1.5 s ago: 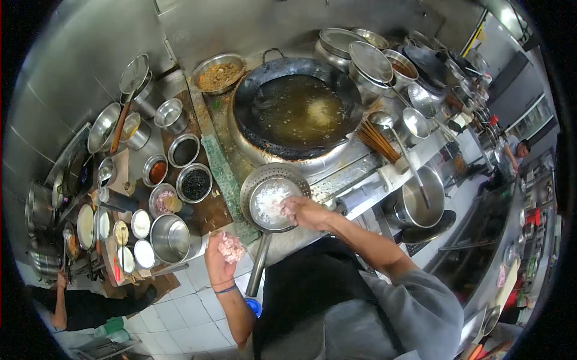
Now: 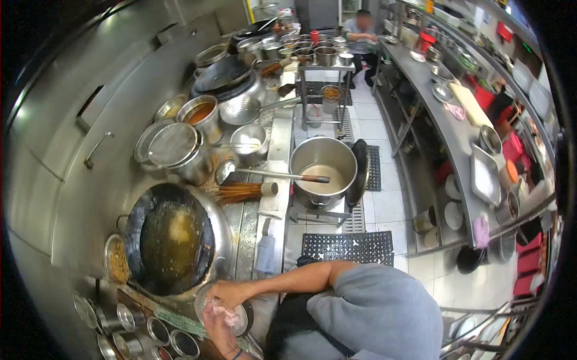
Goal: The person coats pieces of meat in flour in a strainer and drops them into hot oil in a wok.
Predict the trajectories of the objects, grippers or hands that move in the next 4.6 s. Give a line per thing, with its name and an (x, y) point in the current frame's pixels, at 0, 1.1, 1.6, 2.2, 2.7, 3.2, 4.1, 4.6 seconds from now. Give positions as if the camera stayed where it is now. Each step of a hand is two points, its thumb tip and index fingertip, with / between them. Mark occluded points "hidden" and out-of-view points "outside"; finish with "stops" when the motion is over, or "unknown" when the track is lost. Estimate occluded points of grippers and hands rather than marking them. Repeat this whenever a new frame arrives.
handful of raw meat pieces: (225, 314) (228, 297) (249, 283) (307, 266) (370, 179) (372, 135) (357, 97) (366, 79)
left hand: (222, 313)/(213, 303) (222, 291)/(224, 289) (236, 277)/(241, 273) (298, 260)/(298, 253) (363, 166)/(362, 165) (364, 125)/(367, 127) (355, 93)/(351, 95) (360, 76)/(365, 77)
right hand: (222, 307)/(216, 303) (227, 286)/(221, 283) (249, 273)/(239, 270) (309, 252)/(303, 246) (391, 170)/(386, 170) (409, 127)/(405, 130) (413, 64)/(413, 65) (413, 57)/(412, 58)

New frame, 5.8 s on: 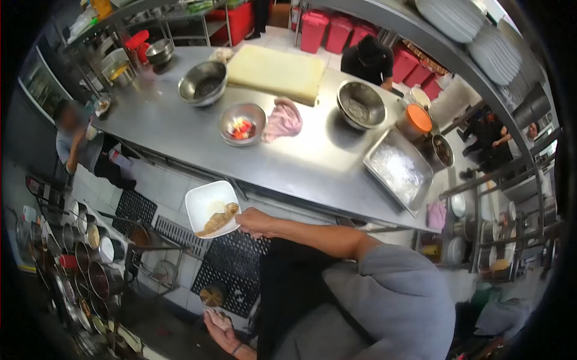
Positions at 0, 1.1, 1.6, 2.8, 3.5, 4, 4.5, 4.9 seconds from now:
handful of raw meat pieces: (219, 319) hidden outside (379, 345) (385, 338) (388, 333) (398, 329) (401, 330)
white square dish with food: (213, 209) (362, 270) (390, 271) (382, 271) (453, 240) (439, 214) (434, 188) (434, 188)
left hand: (203, 310)/(208, 309) (349, 355)/(353, 351) outside/(357, 359) (376, 342)/(372, 340) (384, 336)/(380, 331) (386, 329)/(383, 325) (397, 326)/(392, 323) (397, 327)/(398, 326)
right hand: (234, 216)/(243, 226) (376, 267)/(383, 271) (402, 276)/(403, 280) (397, 278)/(401, 281) (461, 249)/(462, 253) (441, 225)/(440, 228) (435, 196)/(436, 201) (442, 209)/(437, 215)

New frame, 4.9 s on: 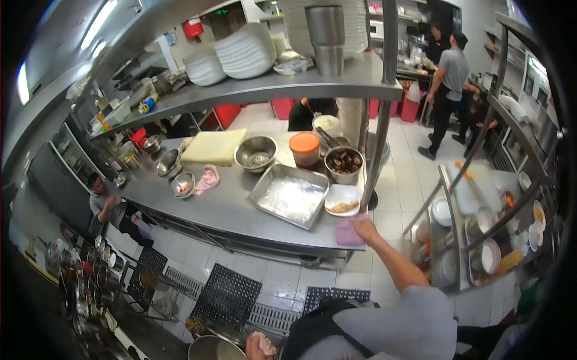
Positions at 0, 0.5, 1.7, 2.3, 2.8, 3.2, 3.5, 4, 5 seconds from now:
handful of raw meat pieces: (265, 344) (259, 340) outside outside outside outside outside hidden hidden
left hand: (256, 336)/(260, 337) (250, 330)/(253, 332) outside outside/(279, 357) outside outside outside unknown
right hand: (351, 219)/(355, 228) (308, 207)/(319, 206) outside (279, 354)/(277, 356) outside outside outside unknown

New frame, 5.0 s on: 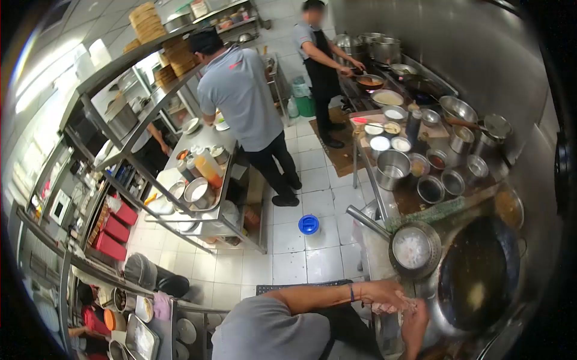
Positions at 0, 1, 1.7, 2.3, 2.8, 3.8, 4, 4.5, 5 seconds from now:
handful of raw meat pieces: (389, 306) (378, 271) (365, 254) (408, 272) (411, 281) (421, 289) (418, 290) (413, 286) (396, 230)
small piece of raw meat: hidden hidden hidden hidden hidden hidden hidden (426, 305) (437, 324)
left hand: (402, 307)/(398, 307) (392, 266)/(386, 267) (372, 236)/(374, 245) (414, 263)/(418, 267) (422, 262)/(423, 269) (431, 287)/(433, 286) (430, 288)/(431, 286) (418, 293)/(420, 290) (405, 226)/(406, 224)
right hand: (407, 307)/(409, 304) (469, 260)/(469, 257) (504, 284)/(506, 283) (416, 270)/(419, 261) (423, 278)/(423, 278) (437, 298)/(441, 294) (428, 301)/(433, 295) (420, 305)/(426, 304) (437, 320)/(442, 318)

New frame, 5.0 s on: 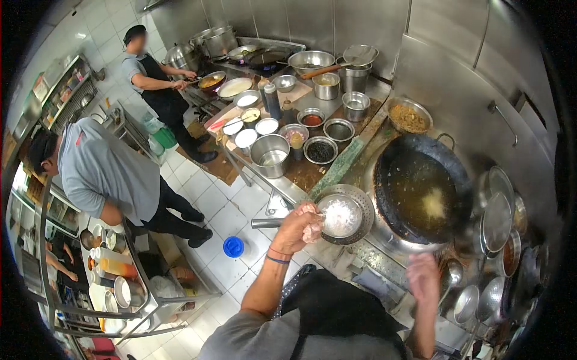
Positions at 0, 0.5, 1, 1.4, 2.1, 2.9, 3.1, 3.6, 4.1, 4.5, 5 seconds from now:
handful of raw meat pieces: (311, 225) (310, 237) (327, 241) (386, 250) (276, 238) (340, 242) (340, 237) (347, 245) (365, 253) (370, 250) (376, 253)
left hand: (318, 216)/(317, 214) (310, 218)/(314, 223) (331, 224)/(333, 224) (379, 236)/(388, 242) (265, 226)/(281, 229) (339, 240)/(342, 233) (342, 235)/(346, 228) (351, 236)/(356, 235) (370, 237)/(371, 243) (377, 249)/(380, 242) (384, 248)/(384, 249)
right hand: (416, 264)/(419, 259) (437, 239)/(442, 244) (448, 207)/(451, 197) (387, 254)/(392, 243) (321, 245)/(324, 245) (346, 241)/(342, 240) (349, 242)/(347, 239) (385, 240)/(384, 230) (376, 249)/(373, 246) (410, 244)/(404, 243) (417, 250)/(415, 250)

